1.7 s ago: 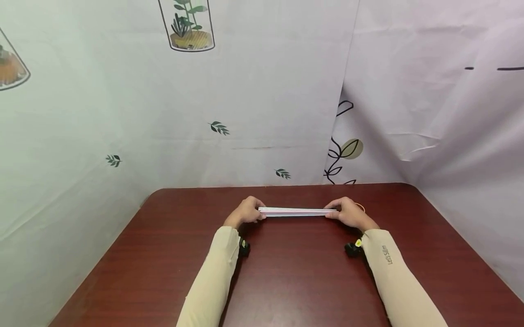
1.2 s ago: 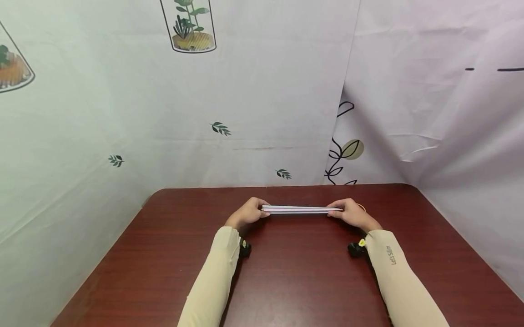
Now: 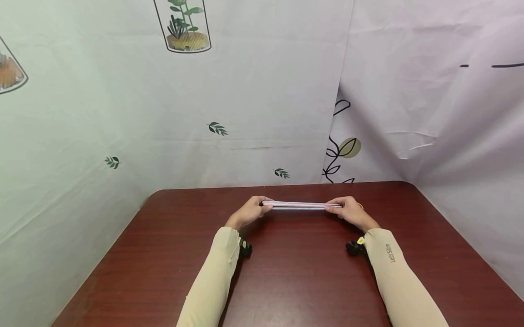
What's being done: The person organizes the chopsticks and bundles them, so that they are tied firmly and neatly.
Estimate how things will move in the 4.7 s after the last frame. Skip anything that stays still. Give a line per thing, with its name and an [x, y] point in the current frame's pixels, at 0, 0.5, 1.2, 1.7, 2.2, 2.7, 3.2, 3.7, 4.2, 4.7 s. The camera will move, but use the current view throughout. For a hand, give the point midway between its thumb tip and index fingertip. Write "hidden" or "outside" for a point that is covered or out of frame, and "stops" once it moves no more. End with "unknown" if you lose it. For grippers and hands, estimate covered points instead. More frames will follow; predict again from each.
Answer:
bundle of pastel chopsticks: [301, 205] [302, 205] [305, 200] [306, 200] [306, 193] [302, 190] [304, 192] [305, 191] [306, 186] [308, 187]
left hand: [270, 208] [269, 207] [273, 202] [277, 201] [274, 194] [271, 192] [272, 190] [273, 191] [273, 187] [276, 187]
right hand: [323, 209] [323, 208] [324, 201] [326, 201] [327, 193] [322, 192] [323, 192] [323, 191] [320, 185] [320, 188]

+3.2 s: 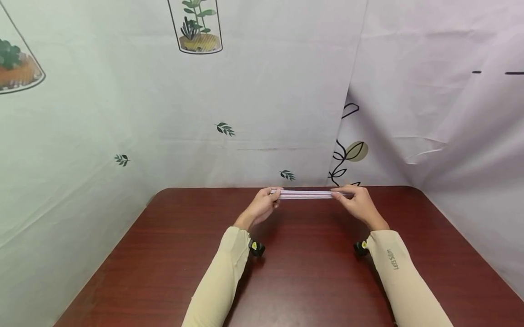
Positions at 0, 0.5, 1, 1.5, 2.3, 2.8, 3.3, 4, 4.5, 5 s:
bundle of pastel chopsticks: [310, 194] [311, 193] [313, 188] [315, 189] [316, 187] [323, 179] [324, 180] [322, 179] [316, 180] [316, 183]
left hand: [279, 192] [279, 193] [280, 188] [283, 188] [289, 175] [301, 181] [295, 181] [301, 181] [288, 182] [289, 186]
right hand: [330, 194] [330, 193] [327, 187] [327, 191] [331, 191] [338, 181] [338, 180] [333, 179] [329, 180] [331, 188]

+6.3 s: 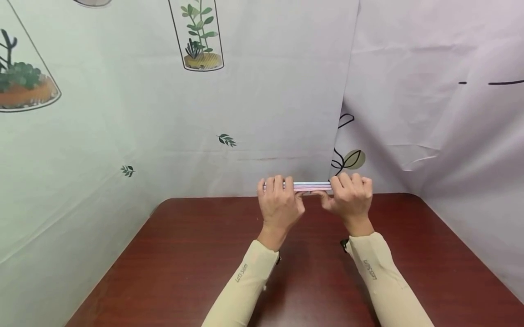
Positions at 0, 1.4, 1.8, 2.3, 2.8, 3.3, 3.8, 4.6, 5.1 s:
bundle of pastel chopsticks: [313, 186] [310, 185] [307, 184] [301, 177] [299, 177] [300, 178] [301, 178] [303, 181] [307, 182]
yellow rubber band: [358, 218] [358, 218] [358, 218] [358, 218] [354, 217] [351, 213] [359, 191] [356, 178] [349, 173]
left hand: [292, 187] [287, 187] [285, 185] [281, 180] [279, 180] [280, 183] [280, 183] [281, 184] [283, 187]
right hand: [325, 191] [321, 187] [317, 183] unknown

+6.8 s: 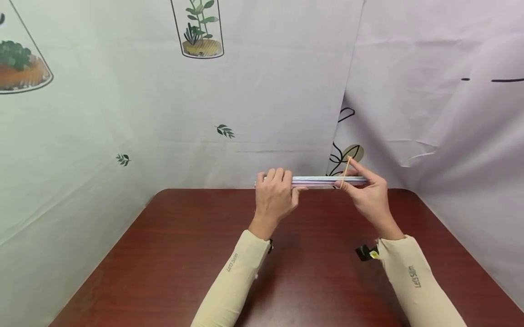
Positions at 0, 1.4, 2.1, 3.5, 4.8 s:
bundle of pastel chopsticks: [312, 182] [305, 173] [305, 173] [305, 176] [315, 183]
yellow rubber band: [345, 173] [336, 182] [351, 172] [356, 172] [352, 184]
left hand: [294, 185] [284, 180] [283, 178] [280, 178] [292, 184]
right hand: [342, 171] [329, 191] [349, 169] [352, 166] [343, 186]

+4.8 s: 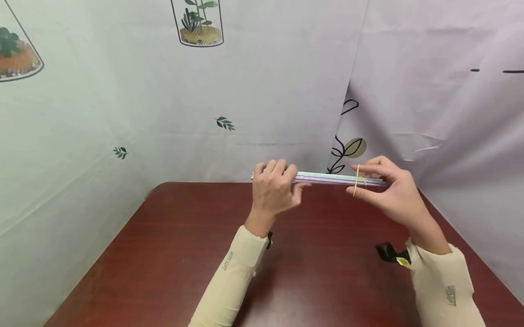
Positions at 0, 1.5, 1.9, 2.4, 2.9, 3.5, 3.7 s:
bundle of pastel chopsticks: [319, 178] [306, 165] [309, 166] [305, 165] [310, 167] [306, 167] [315, 171]
yellow rubber band: [358, 180] [361, 172] [366, 169] [366, 166] [365, 168] [364, 167] [362, 172]
left hand: [296, 179] [282, 166] [284, 167] [284, 166] [289, 169] stops
right hand: [348, 182] [362, 160] [367, 158] [369, 156] [362, 157] [362, 157] [357, 167]

